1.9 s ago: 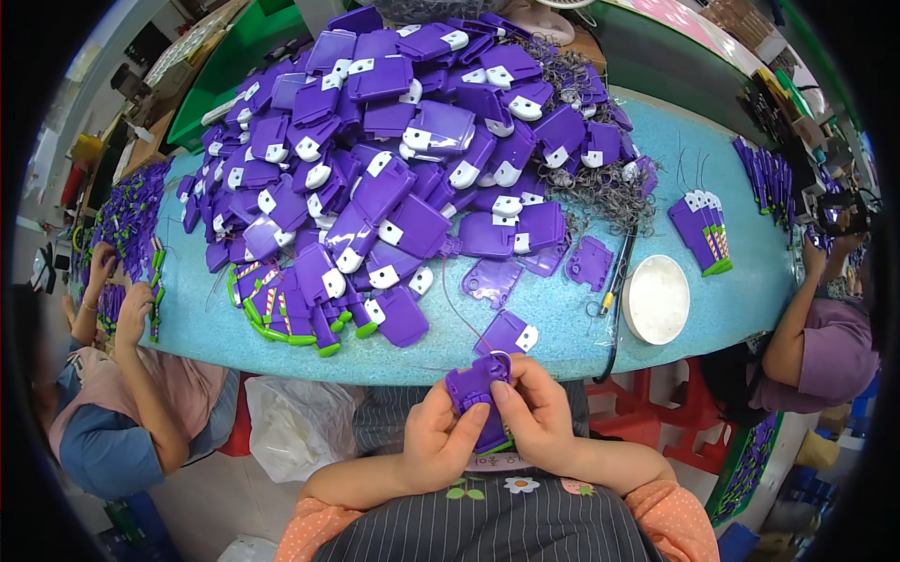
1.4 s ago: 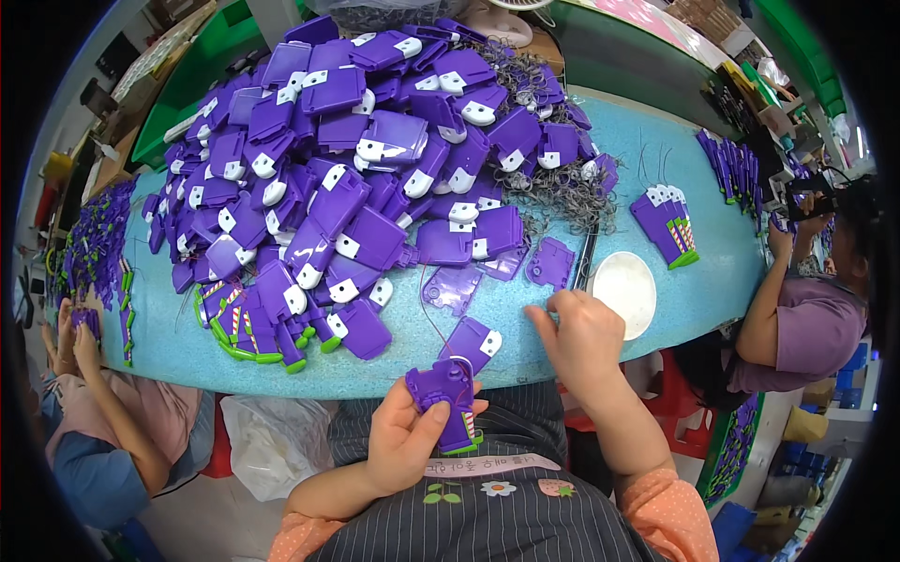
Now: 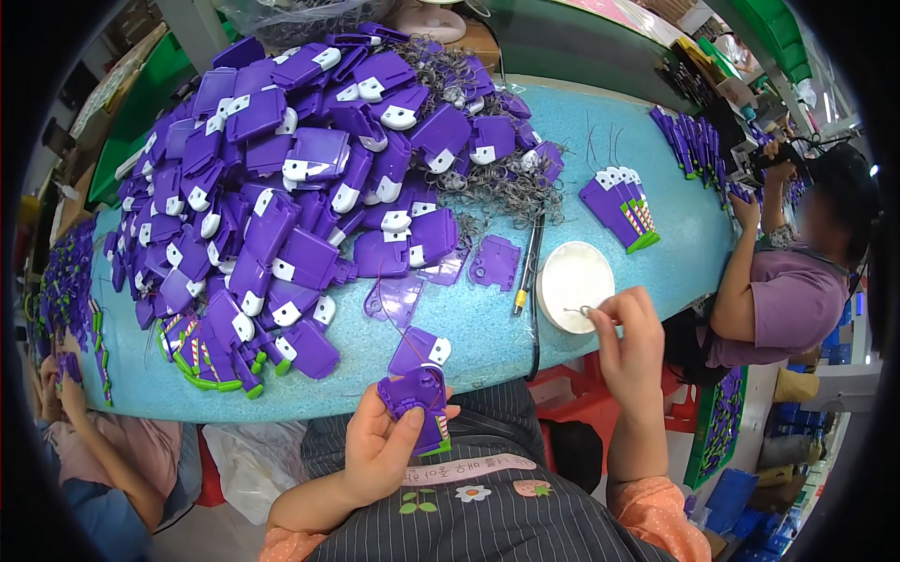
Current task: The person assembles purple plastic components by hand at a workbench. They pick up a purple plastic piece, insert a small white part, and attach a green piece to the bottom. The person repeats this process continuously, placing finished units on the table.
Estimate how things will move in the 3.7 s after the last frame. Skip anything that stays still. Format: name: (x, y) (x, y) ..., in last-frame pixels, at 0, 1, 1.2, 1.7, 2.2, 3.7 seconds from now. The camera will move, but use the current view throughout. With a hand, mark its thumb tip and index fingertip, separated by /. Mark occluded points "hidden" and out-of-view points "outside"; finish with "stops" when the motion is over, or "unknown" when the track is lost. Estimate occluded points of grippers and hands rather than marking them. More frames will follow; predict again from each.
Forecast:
purple housing plate with cord: (412, 393) (458, 417) (460, 443) (398, 425) (412, 435) (389, 424)
purple striped piece with green foot: (432, 436) (451, 452) (439, 461) (409, 480) (432, 485) (425, 435)
purple cover with white corner: (419, 353) (419, 353) (419, 353) (469, 375) (424, 434) (388, 413)
small wire spring: (582, 311) (473, 413) (452, 412) (408, 408) hidden hidden
left hand: (417, 414)/(421, 381) (450, 441)/(465, 410) (454, 465)/(471, 440) (407, 456)/(409, 411) (434, 464)/(434, 424) (387, 423)/(386, 405)
right hand: (601, 313)/(610, 318) (486, 406)/(498, 379) (486, 439)/(485, 409) (462, 390)/(470, 360) (435, 430)/(422, 402) (425, 438)/(428, 426)

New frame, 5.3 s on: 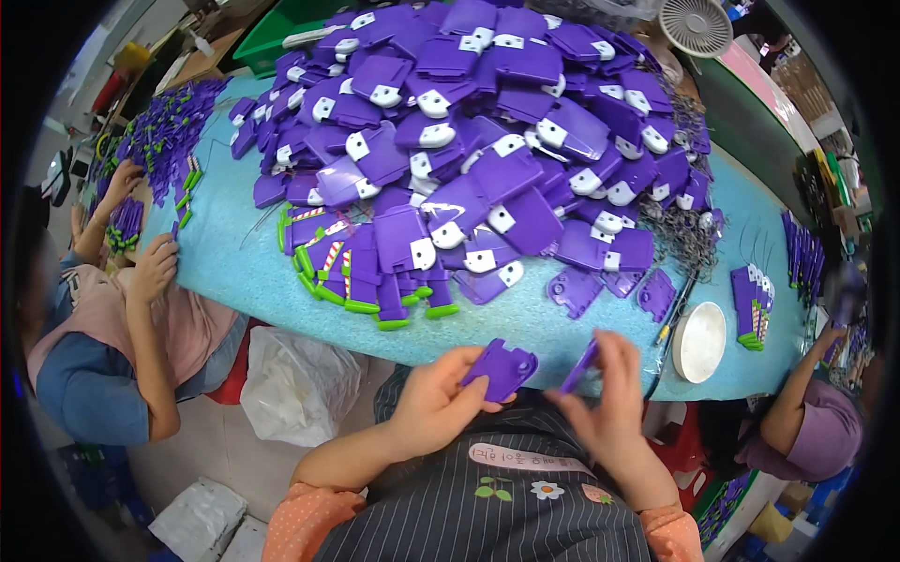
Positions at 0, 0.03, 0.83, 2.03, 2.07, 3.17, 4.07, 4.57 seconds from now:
purple housing plate with cord: (499, 370) (489, 373) (496, 335) (528, 382) (530, 386) (570, 454) (536, 374) (542, 389)
purple cover with white corner: (579, 367) (587, 356) (607, 334) stops
purple striped piece with green foot: hidden hidden (555, 373) (534, 435) (535, 435) hidden (546, 428) (540, 442)
left hand: (485, 388)/(497, 357) (476, 379)/(488, 360) (489, 351)/(504, 325) (526, 405)/(544, 373) (526, 407)/(545, 375) (552, 456)/(570, 428) (539, 403)/(550, 365) (541, 409)/(553, 378)
right hand: (560, 395)/(597, 330) (571, 384)/(610, 321) (563, 402)/(574, 401) (571, 395)/(584, 384) (571, 392)/(583, 383) (633, 293)/(632, 303) (554, 384)/(549, 377) (651, 261)/(663, 257)

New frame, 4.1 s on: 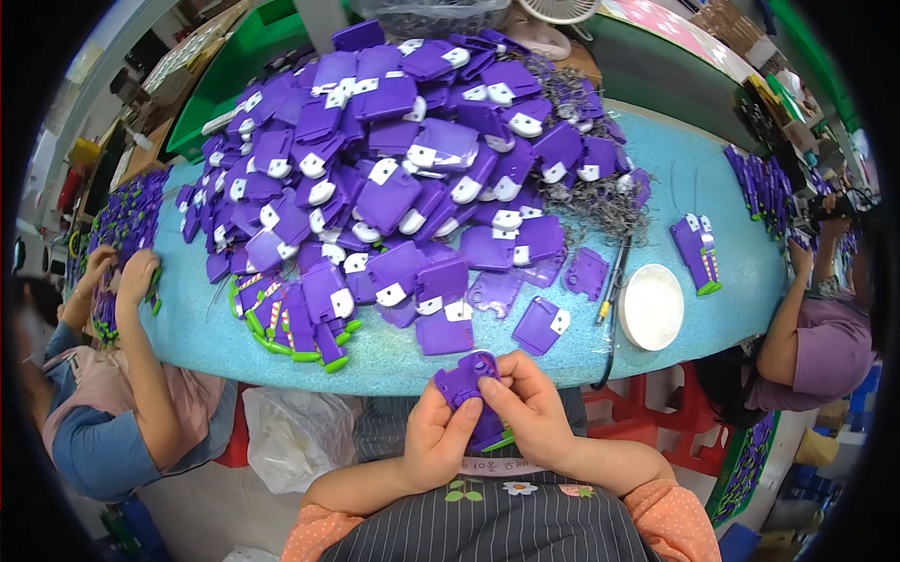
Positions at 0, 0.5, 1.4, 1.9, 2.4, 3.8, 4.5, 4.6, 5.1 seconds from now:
purple housing plate with cord: (467, 381) (479, 393) (420, 362) (450, 368) (438, 383) (523, 438) (485, 425) (484, 427) (486, 438)
purple cover with white corner: (540, 325) (540, 325) (540, 325) (540, 325) (540, 325) (540, 325) (571, 327) (571, 377) (500, 436)
purple striped piece with green foot: (489, 430) (498, 454) (444, 418) (465, 425) (461, 434) (505, 471) (481, 475) (476, 476) (487, 477)
tangled clump of wire springs: hidden (572, 234) (540, 274) (541, 284) stops
small wire spring: hidden hidden hidden hidden (660, 324) (542, 435) (501, 411) (500, 412) hidden
left hand: (476, 407)/(479, 370) (480, 412)/(490, 381) (428, 380)/(433, 349) (456, 387)/(460, 354) (443, 404)/(450, 372) (510, 457)/(526, 433) (485, 454)/(495, 416) (483, 459)/(495, 418) (497, 468)/(509, 429)
right hand: (487, 386)/(483, 381) (572, 243)/(583, 235) (522, 341)/(531, 322) (527, 335)/(528, 322) (668, 339)/(673, 330) (562, 440)/(567, 417) (569, 351)/(587, 320) (569, 388)/(580, 365) (512, 436)/(503, 410)

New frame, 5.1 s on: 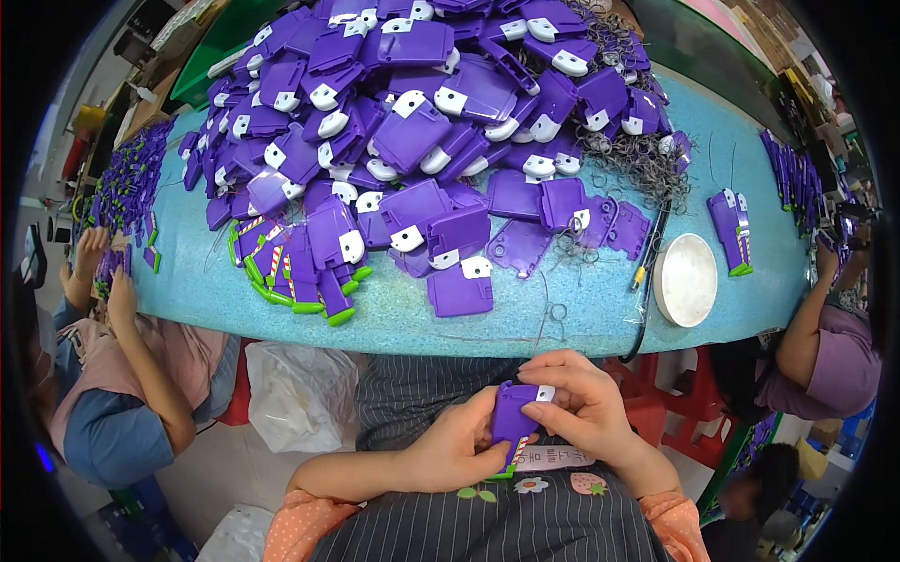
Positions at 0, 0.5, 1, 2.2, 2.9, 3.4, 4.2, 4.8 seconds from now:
purple housing plate with cord: (503, 409) (523, 415) (527, 401) (517, 388) hidden hidden hidden hidden
purple cover with white corner: (520, 409) (537, 402) (542, 393) (527, 376) (741, 241) stops
purple striped piece with green foot: (506, 458) (507, 453) (540, 429) (546, 402) (681, 329) (743, 283) stops
purple cover with white corner: (460, 288) (460, 288) (460, 288) (460, 288) (483, 320) (477, 370) (493, 294) (493, 294)
purple housing plate with cord: hidden hidden hidden hidden hidden (467, 378) (281, 273) (408, 309)
purple striped piece with green foot: hidden hidden hidden hidden hidden (337, 299) (348, 304) (491, 360)
left hand: (512, 442)/(527, 400) (515, 428)/(523, 400) (526, 407)/(534, 385) (521, 397)/(521, 373) (461, 340)/(458, 316) (457, 397)/(468, 336) (276, 280)/(295, 260) (387, 329)/(397, 287)
right hand: (532, 408)/(525, 380) (545, 406)/(545, 387) (547, 410)/(561, 380) (534, 413)/(542, 407) (699, 296)/(733, 254) (470, 406)/(482, 325) (394, 344)/(383, 326) (501, 413)/(494, 370)

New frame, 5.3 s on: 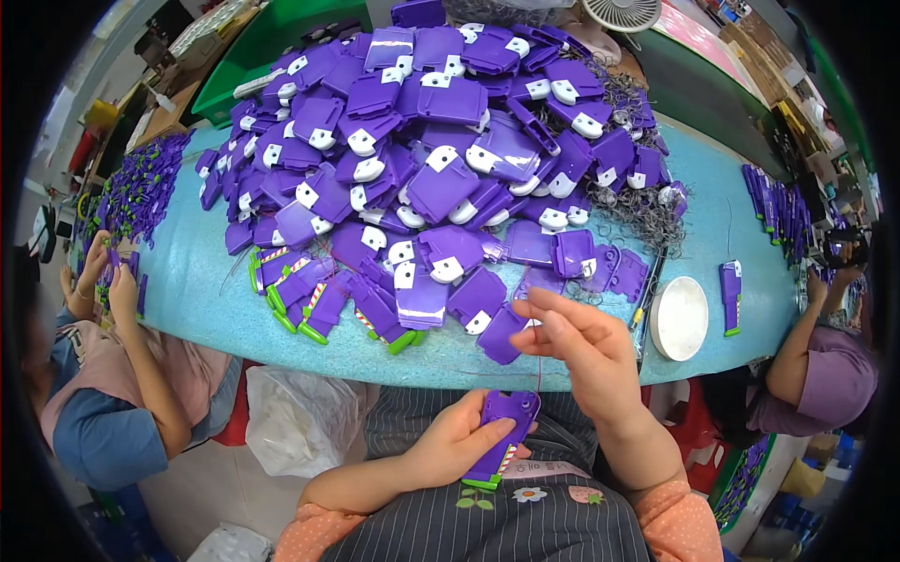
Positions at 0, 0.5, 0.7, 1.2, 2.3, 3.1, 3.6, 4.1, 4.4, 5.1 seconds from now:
purple cover with white corner: (503, 334) (503, 334) (503, 334) (503, 334) (503, 334) (503, 334) (503, 334) (503, 334) (503, 334) (574, 391)
purple housing plate with cord: (509, 413) (501, 397) (506, 402) (519, 413) (497, 391) (477, 412) (494, 424) (544, 427) (549, 450) (495, 434)
purple striped piece with green foot: (488, 464) (508, 442) (512, 436) hidden (513, 435) (501, 460) (506, 477) (536, 479) (531, 482) (491, 488)
small wire spring: (568, 349) (568, 349) (568, 349) (568, 349) (568, 349) (636, 360) (701, 348) (568, 430) (570, 447) (511, 419)
left hand: (508, 423)/(521, 405) (498, 418)/(514, 387) (503, 421)/(514, 392) (504, 431)/(514, 395) (501, 413)/(503, 382) (480, 432)/(492, 397) (496, 445)/(509, 410) (535, 452)/(553, 420) (533, 470)/(550, 445) (494, 467)/(506, 424)
right hand: (557, 321)/(535, 300) (542, 398)/(545, 383) (544, 399)/(550, 390) (527, 401)/(534, 382) (522, 395)/(510, 381) (647, 359)/(647, 358) (705, 363)/(707, 363) (581, 438)/(580, 434) (586, 452)/(595, 434) (577, 394)/(588, 378)

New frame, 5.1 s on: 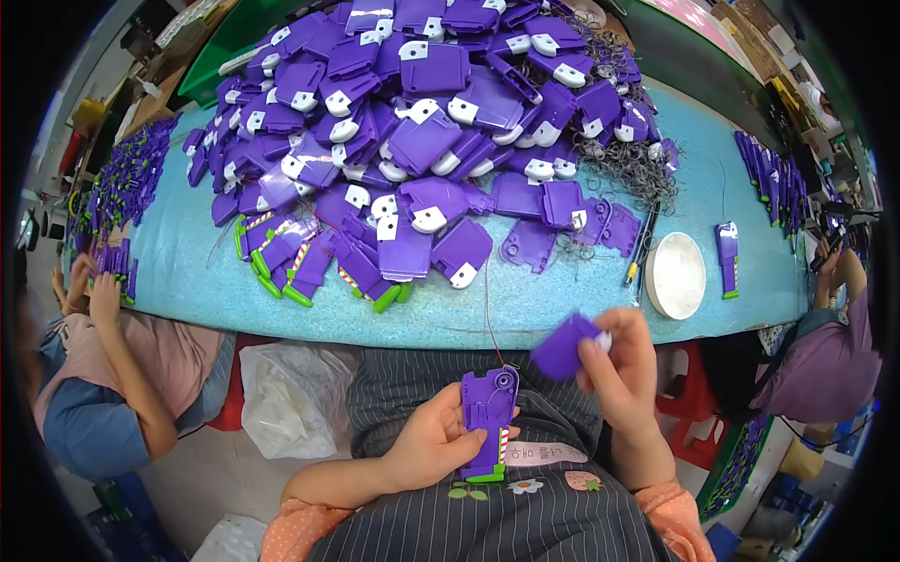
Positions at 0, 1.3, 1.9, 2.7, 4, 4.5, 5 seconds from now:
purple cover with white corner: (570, 347) (541, 415) (509, 376) (775, 269) (725, 236) stops
purple housing plate with cord: (488, 398) (534, 425) (499, 386) hidden hidden hidden hidden
purple striped piece with green foot: (485, 455) (534, 443) (524, 410) (750, 312) (731, 276) stops
purple cover with white corner: (404, 249) (404, 249) (404, 249) (400, 257) (476, 354) (558, 287) (558, 287)
purple housing plate with cord: hidden hidden hidden hidden (431, 332) (292, 268) (279, 251)
left hand: (488, 433)/(500, 387) (528, 437)/(539, 411) (499, 388)/(505, 361) (397, 288)/(381, 237) (429, 351)/(440, 326) (284, 279)/(281, 248) (267, 255)/(294, 223)
right hand: (573, 352)/(584, 335) (549, 429)/(561, 416) (531, 420)/(534, 406) (771, 289)/(777, 280) (459, 384)/(495, 324) (380, 312)/(358, 272) (363, 290)/(364, 266)

